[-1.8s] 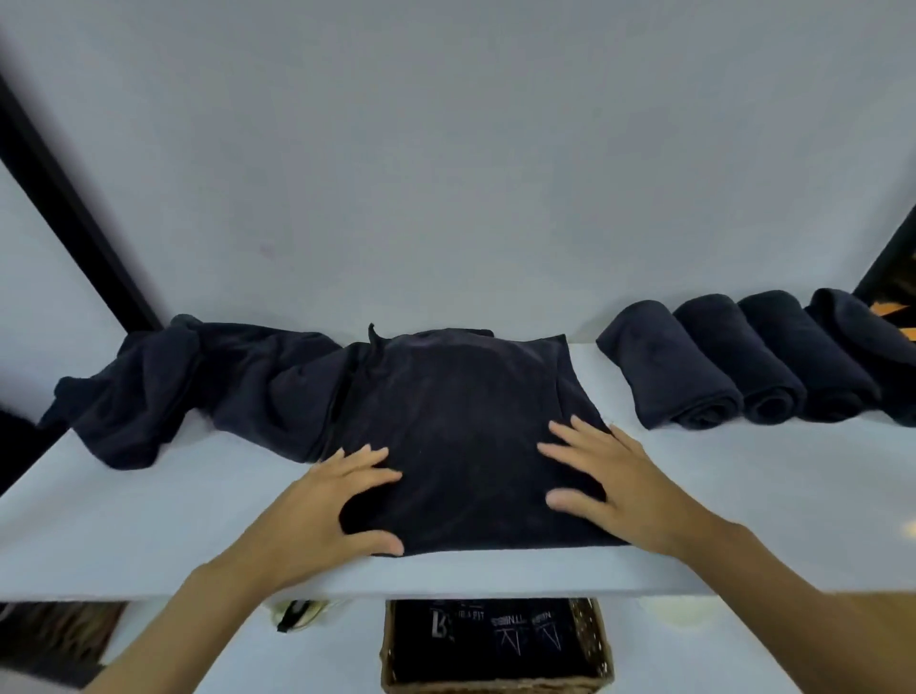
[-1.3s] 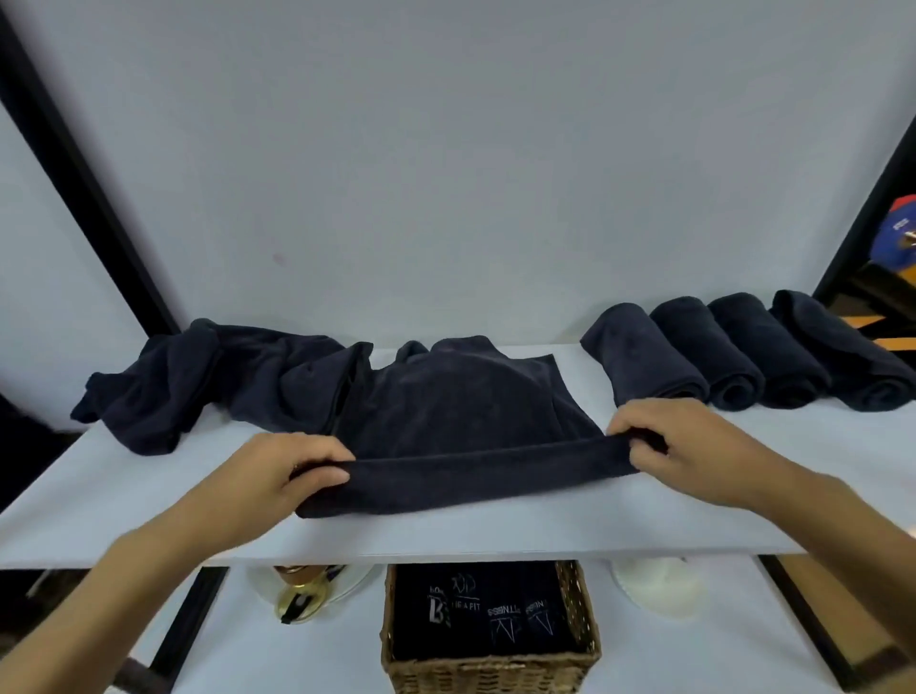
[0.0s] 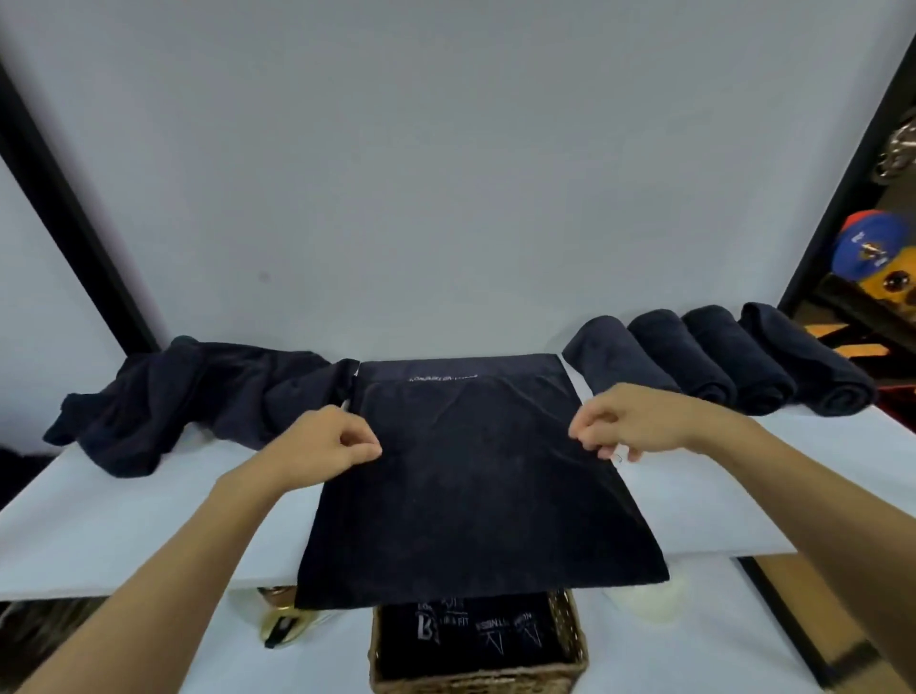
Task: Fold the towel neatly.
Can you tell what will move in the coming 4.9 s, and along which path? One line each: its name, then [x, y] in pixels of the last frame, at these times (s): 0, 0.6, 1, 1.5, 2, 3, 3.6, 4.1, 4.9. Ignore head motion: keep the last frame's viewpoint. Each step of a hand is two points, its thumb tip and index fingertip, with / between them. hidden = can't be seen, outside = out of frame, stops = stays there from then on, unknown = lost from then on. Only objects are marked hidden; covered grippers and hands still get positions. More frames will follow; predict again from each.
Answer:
dark navy towel: [472, 484] [473, 483] [477, 478] [474, 464] [467, 451] [475, 478] [474, 440] [478, 437] [455, 464]
left hand: [379, 453]/[382, 457] [385, 396]/[369, 391] [364, 345]/[368, 325] [426, 381]/[413, 353] [377, 575]/[384, 504] [310, 482]/[323, 485] [417, 379]/[410, 373] [424, 501]/[424, 462] [400, 377]/[396, 366]
right hand: [584, 436]/[575, 441] [551, 377]/[561, 376] [555, 354]/[559, 352] [521, 362]/[520, 342] [569, 560]/[545, 486] [654, 470]/[636, 462] [511, 380]/[508, 364] [514, 391]/[522, 384] [522, 503]/[525, 460]

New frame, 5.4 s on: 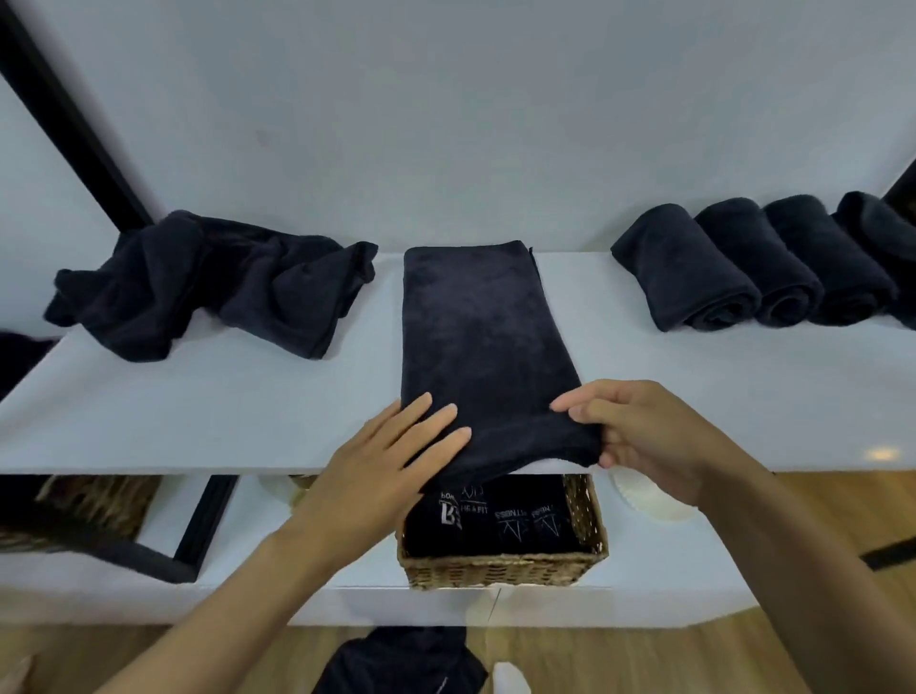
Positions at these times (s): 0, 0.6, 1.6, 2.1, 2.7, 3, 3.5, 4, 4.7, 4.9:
dark navy towel: [484, 358] [477, 350] [484, 335] [478, 319] [492, 302] [481, 299] [492, 285] [501, 260] [502, 236] [497, 227]
left hand: [424, 516]/[463, 432] [444, 403]/[447, 400] [442, 403]/[435, 392] [429, 353]/[437, 358] [435, 346]/[441, 336] [440, 315]/[436, 339] [451, 343]/[451, 311] [458, 324]/[458, 280] [491, 285]/[469, 258] [484, 260]/[474, 242]
right hand: [575, 414]/[550, 415] [514, 472]/[507, 406] [535, 407]/[512, 390] [536, 353]/[524, 362] [522, 337]/[523, 338] [516, 376]/[516, 336] [520, 310]/[519, 316] [517, 286]/[513, 291] [506, 252]/[510, 261] [492, 282]/[498, 247]

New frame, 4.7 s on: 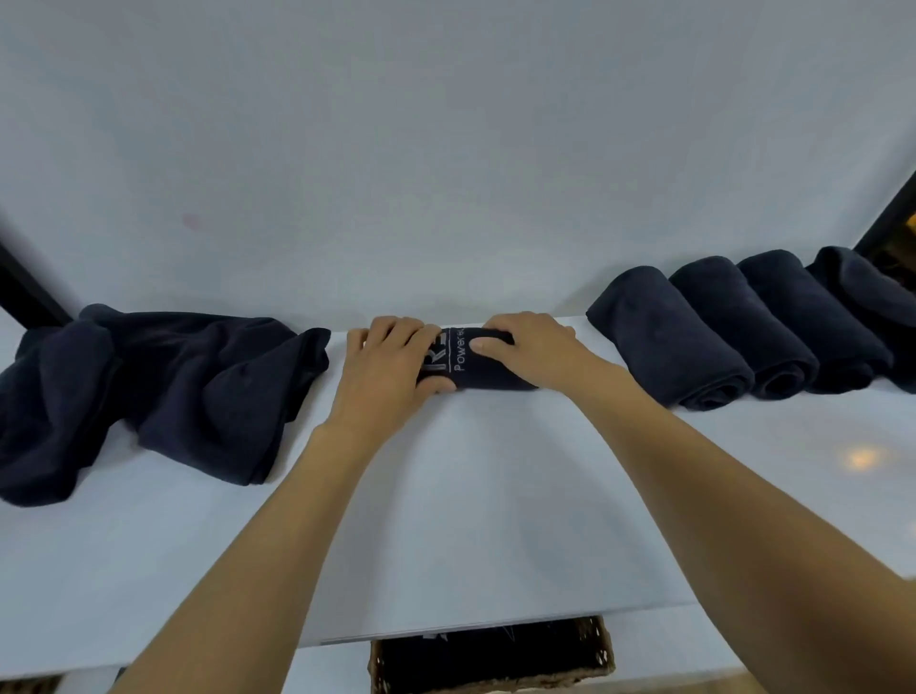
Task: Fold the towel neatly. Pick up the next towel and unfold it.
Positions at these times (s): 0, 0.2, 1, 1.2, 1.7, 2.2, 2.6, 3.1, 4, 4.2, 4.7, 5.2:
dark navy towel: [465, 359] [458, 347] [609, 326] [606, 331] [622, 355] stops
dark navy towel: [222, 391] [222, 391] [222, 391] [222, 391] [222, 391] [220, 373] [307, 336] [466, 325] [552, 305] [503, 289] [504, 288] [498, 266]
left hand: [460, 375]/[434, 341] [451, 342]/[439, 319] [606, 349]/[593, 318] [608, 348]/[595, 323] [484, 358]/[485, 319] [229, 431]/[243, 438] [161, 100]/[189, 94] outside [409, 183]/[424, 202] [238, 70]/[287, 60] outside [273, 131]/[298, 154]
right hand: [474, 334]/[480, 340] [460, 369]/[465, 327] [615, 322]/[619, 307] [615, 322]/[618, 307] [489, 329]/[477, 301] [256, 437]/[228, 416] [249, 112]/[230, 109] outside/[472, 33] [598, 61]/[577, 47] [719, 103]/[685, 117] outside outside

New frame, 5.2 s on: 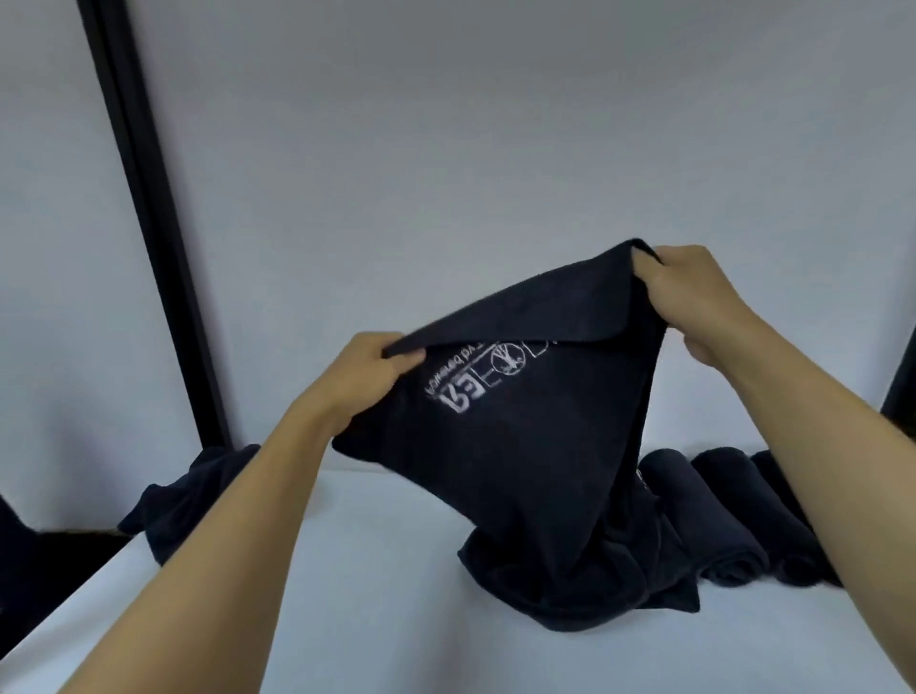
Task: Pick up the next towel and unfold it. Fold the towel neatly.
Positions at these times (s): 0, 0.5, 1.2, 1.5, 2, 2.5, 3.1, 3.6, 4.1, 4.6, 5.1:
dark navy towel: [537, 436] [528, 399] [446, 230] [428, 354] [456, 582] [454, 543] [441, 614] [459, 633] [460, 620] [453, 602] [443, 586]
left hand: [420, 356]/[429, 367] [363, 285]/[359, 291] outside [254, 115]/[255, 121] [350, 471]/[353, 477] [419, 531]/[412, 498] outside [368, 523]/[355, 499] [368, 482]/[367, 481] [411, 503]/[404, 487] outside/[336, 687]
right hand: [629, 256]/[634, 282] [640, 251]/[601, 247] [611, 1]/[655, 38] [630, 251]/[671, 286] [599, 489]/[622, 500] [511, 503]/[507, 486] outside [552, 520]/[547, 509] [548, 472]/[549, 482] [499, 514]/[497, 498] outside/[556, 687]

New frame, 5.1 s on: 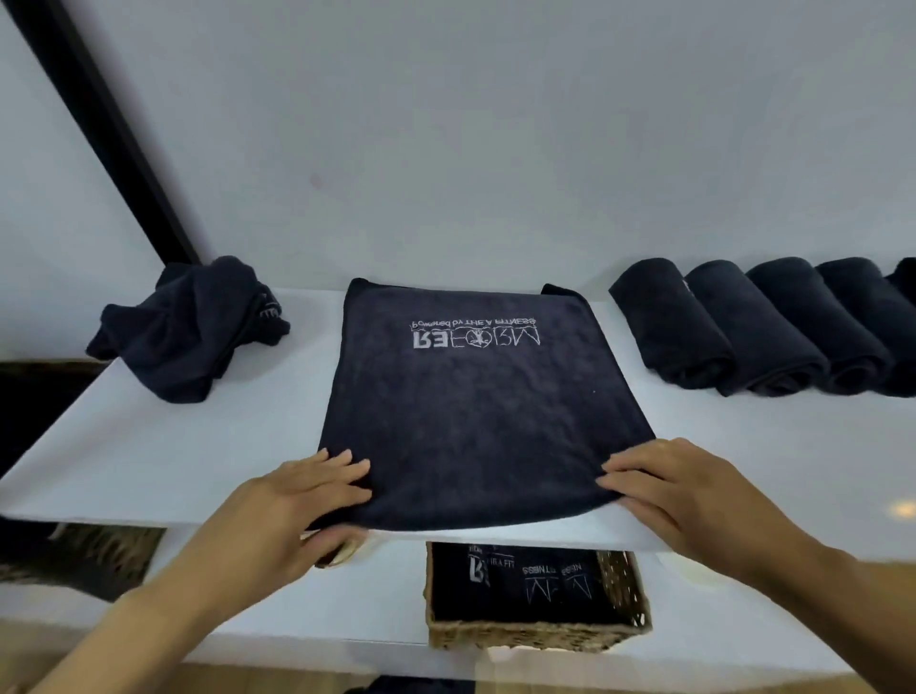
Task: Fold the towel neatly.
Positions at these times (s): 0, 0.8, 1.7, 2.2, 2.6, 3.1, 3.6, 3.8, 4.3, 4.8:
dark navy towel: [479, 403] [495, 414] [491, 358] [441, 413] [453, 402] [442, 414] [448, 403] [450, 401] [476, 417] [485, 393]
left hand: [367, 522]/[372, 495] [320, 363]/[324, 359] [420, 443]/[409, 398] [379, 372]/[379, 346] [409, 362]/[392, 344] [401, 510]/[415, 483] [396, 431]/[384, 415] [395, 440]/[401, 435] [413, 439]/[430, 436] [438, 458]/[422, 421]
right hand: [617, 523]/[596, 488] [640, 328]/[604, 305] [530, 317]/[536, 315] [500, 430]/[538, 431] [526, 437]/[517, 396] [538, 448]/[533, 447] [536, 434]/[515, 433] [522, 478]/[514, 443] [529, 420]/[516, 421] [526, 451]/[515, 420]

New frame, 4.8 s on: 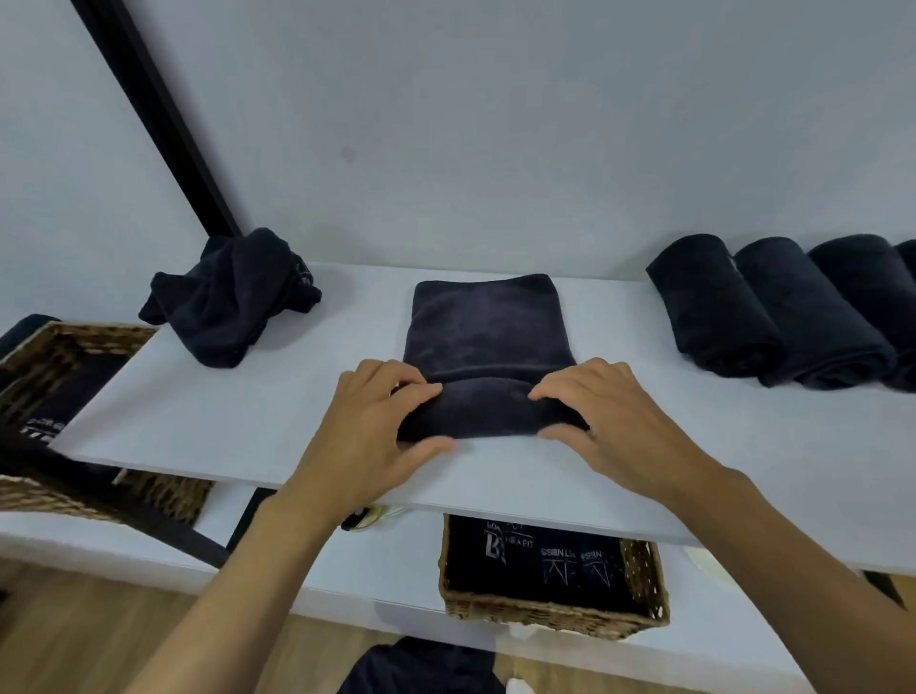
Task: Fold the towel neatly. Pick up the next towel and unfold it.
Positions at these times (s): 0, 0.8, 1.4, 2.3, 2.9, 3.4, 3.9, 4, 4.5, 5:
dark navy towel: [488, 365] [512, 348] [514, 382] [545, 317] [659, 281] [576, 288] stops
dark navy towel: [230, 293] [230, 293] [230, 293] [230, 293] [230, 293] [246, 273] [233, 289] [228, 289] [253, 266] [426, 225]
left hand: [449, 431]/[438, 394] [475, 371]/[463, 357] [465, 373]/[477, 374] [539, 338]/[537, 334] [643, 295]/[649, 307] [262, 308]/[211, 272] [221, 353]/[247, 340] [216, 345]/[242, 338] [210, 173]/[206, 176] outside
right hand: [541, 431]/[531, 399] [534, 373]/[523, 355] [533, 386]/[523, 377] [542, 305]/[562, 293] [661, 272]/[670, 277] [358, 304]/[341, 284] [222, 325]/[220, 317] [209, 333]/[220, 331] [213, 76]/[255, 133] outside

